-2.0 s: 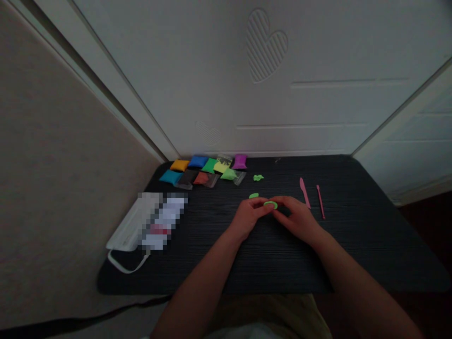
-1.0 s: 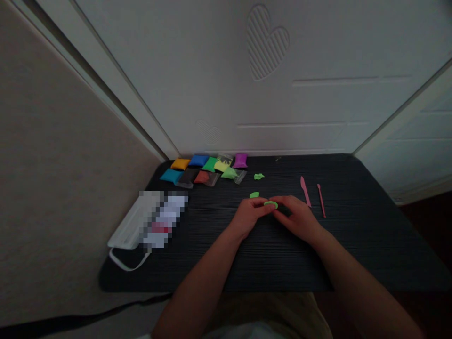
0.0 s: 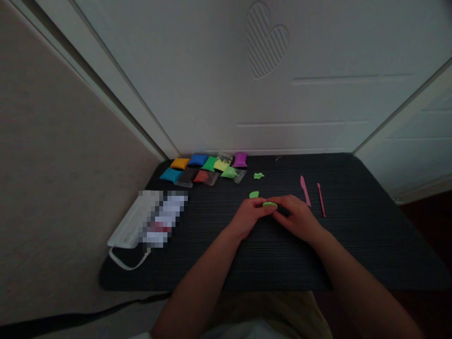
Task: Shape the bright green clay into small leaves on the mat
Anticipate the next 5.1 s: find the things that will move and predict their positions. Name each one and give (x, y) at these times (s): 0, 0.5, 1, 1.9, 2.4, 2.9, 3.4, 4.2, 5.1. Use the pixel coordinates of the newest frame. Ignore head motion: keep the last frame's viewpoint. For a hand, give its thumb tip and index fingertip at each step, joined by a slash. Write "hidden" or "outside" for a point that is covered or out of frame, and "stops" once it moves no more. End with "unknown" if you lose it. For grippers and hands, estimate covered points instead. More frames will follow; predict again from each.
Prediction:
bright green clay piece: (270, 204) (269, 205) (275, 199) (273, 199) (274, 197) (277, 195) (274, 198) stops
left hand: (275, 208)/(278, 206) (277, 210)/(280, 207) (273, 204)/(272, 197) (270, 203)/(270, 196) (271, 201)/(270, 197) (261, 195)/(260, 189) (259, 202)/(256, 190) (257, 202)/(261, 188) (266, 200)/(267, 201)
right hand: (275, 212)/(268, 202) (274, 213)/(267, 202) (278, 205)/(272, 195) (279, 203)/(275, 199) (278, 203)/(274, 199) (279, 199)/(277, 198) (277, 199)/(274, 196) (274, 205)/(272, 197) (275, 207)/(270, 196)

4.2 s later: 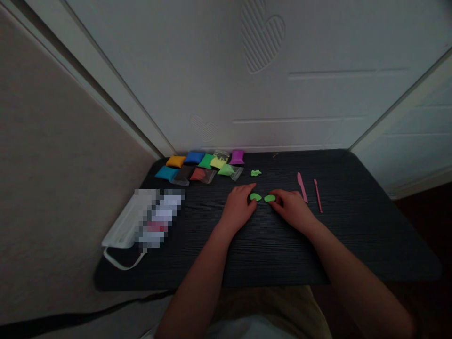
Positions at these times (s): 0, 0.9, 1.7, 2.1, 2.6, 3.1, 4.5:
bright green clay piece: (270, 198) (268, 197) (269, 194) (269, 193) (282, 187) hidden hidden
ragged green clay scrap: (256, 172) (256, 172) (256, 172) (256, 172) (257, 172) (258, 172) (259, 181)
left hand: (254, 199)/(258, 185) (262, 197)/(264, 198) (267, 199)/(265, 190) (270, 198)/(268, 195) (256, 176)/(259, 170) (260, 176)/(261, 171) (258, 184)/(261, 181)
right hand: (271, 202)/(269, 194) (272, 204)/(267, 193) (273, 200)/(270, 191) (272, 197)/(272, 193) (282, 189)/(280, 182) (279, 169)/(277, 163) (267, 180)/(261, 176)

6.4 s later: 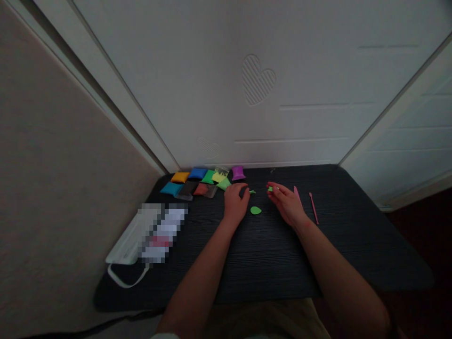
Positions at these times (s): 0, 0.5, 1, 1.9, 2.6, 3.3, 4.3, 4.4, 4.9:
bright green clay piece: (270, 189) (272, 189) (270, 196) (271, 189) (274, 192) (270, 191) (259, 199) (258, 199) (252, 198)
bright green clay leaf: (256, 210) (256, 211) (242, 209) (242, 209) (249, 209) (252, 213) stops
left hand: (248, 189)/(249, 186) (256, 212)/(254, 209) (241, 208)/(242, 206) (240, 207)/(240, 203) (247, 208)/(245, 208) (250, 212)/(249, 213) (260, 199)/(262, 194) (259, 198)/(261, 194) (253, 198)/(255, 194)
right hand: (274, 188)/(271, 184) (276, 187)/(274, 184) (272, 190)/(265, 195) (274, 189)/(272, 187) (268, 194)/(276, 193) (270, 192)/(266, 190) (260, 203)/(256, 190) (259, 204)/(256, 190) (257, 203)/(252, 194)

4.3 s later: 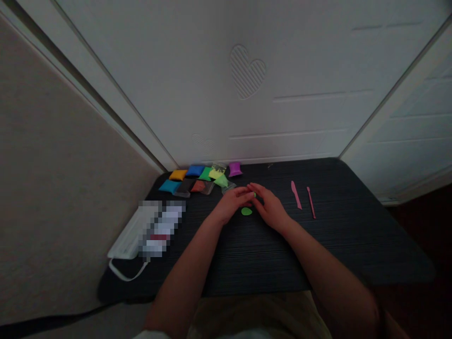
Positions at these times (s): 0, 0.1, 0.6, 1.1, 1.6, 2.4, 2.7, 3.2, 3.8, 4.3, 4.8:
bright green clay piece: (253, 195) (252, 194) (246, 194) (247, 194) (267, 205) hidden hidden hidden hidden hidden hidden
left hand: (253, 194)/(256, 190) (252, 194)/(255, 189) (247, 194)/(250, 190) (248, 196)/(247, 193) (234, 185)/(241, 187) (230, 183)/(240, 187) stops
right hand: (254, 199)/(250, 185) (253, 200)/(249, 186) (251, 199)/(246, 190) (251, 200)/(247, 192) (267, 208)/(269, 206) (258, 233)/(255, 209) (250, 220)/(249, 199) (248, 230)/(244, 207) (265, 237)/(257, 216) unknown

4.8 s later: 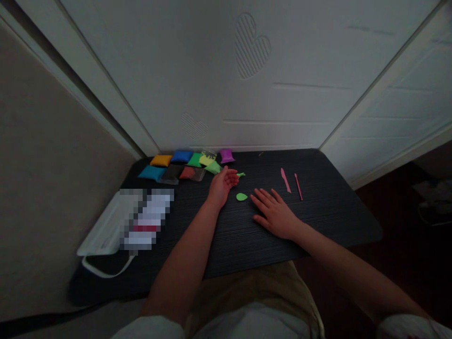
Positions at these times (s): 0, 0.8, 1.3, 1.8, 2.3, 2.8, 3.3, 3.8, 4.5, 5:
right hand: (254, 216)/(250, 195) (249, 209)/(247, 189) (242, 209)/(239, 189) (245, 210)/(244, 188) (240, 215)/(239, 192) (253, 207)/(252, 188) (256, 201)/(255, 183) (249, 212)/(248, 191) (249, 215)/(247, 192) (249, 211)/(249, 190)

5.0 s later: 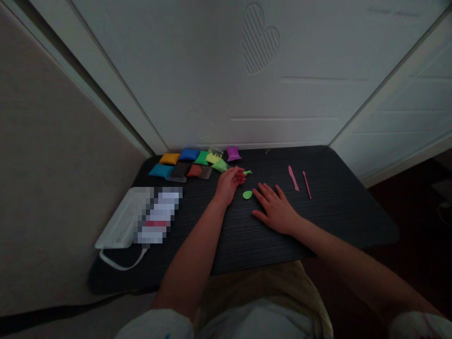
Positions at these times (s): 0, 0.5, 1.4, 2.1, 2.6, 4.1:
left hand: (236, 167)/(242, 171) (238, 169)/(243, 170) (254, 196)/(248, 184) (248, 197)/(255, 182) (242, 179)/(244, 177) (249, 193)/(247, 189)
right hand: (256, 209)/(256, 188) (256, 207)/(257, 187) (282, 207)/(277, 199) (269, 192)/(269, 181) (256, 200)/(260, 181) (255, 202)/(260, 183)

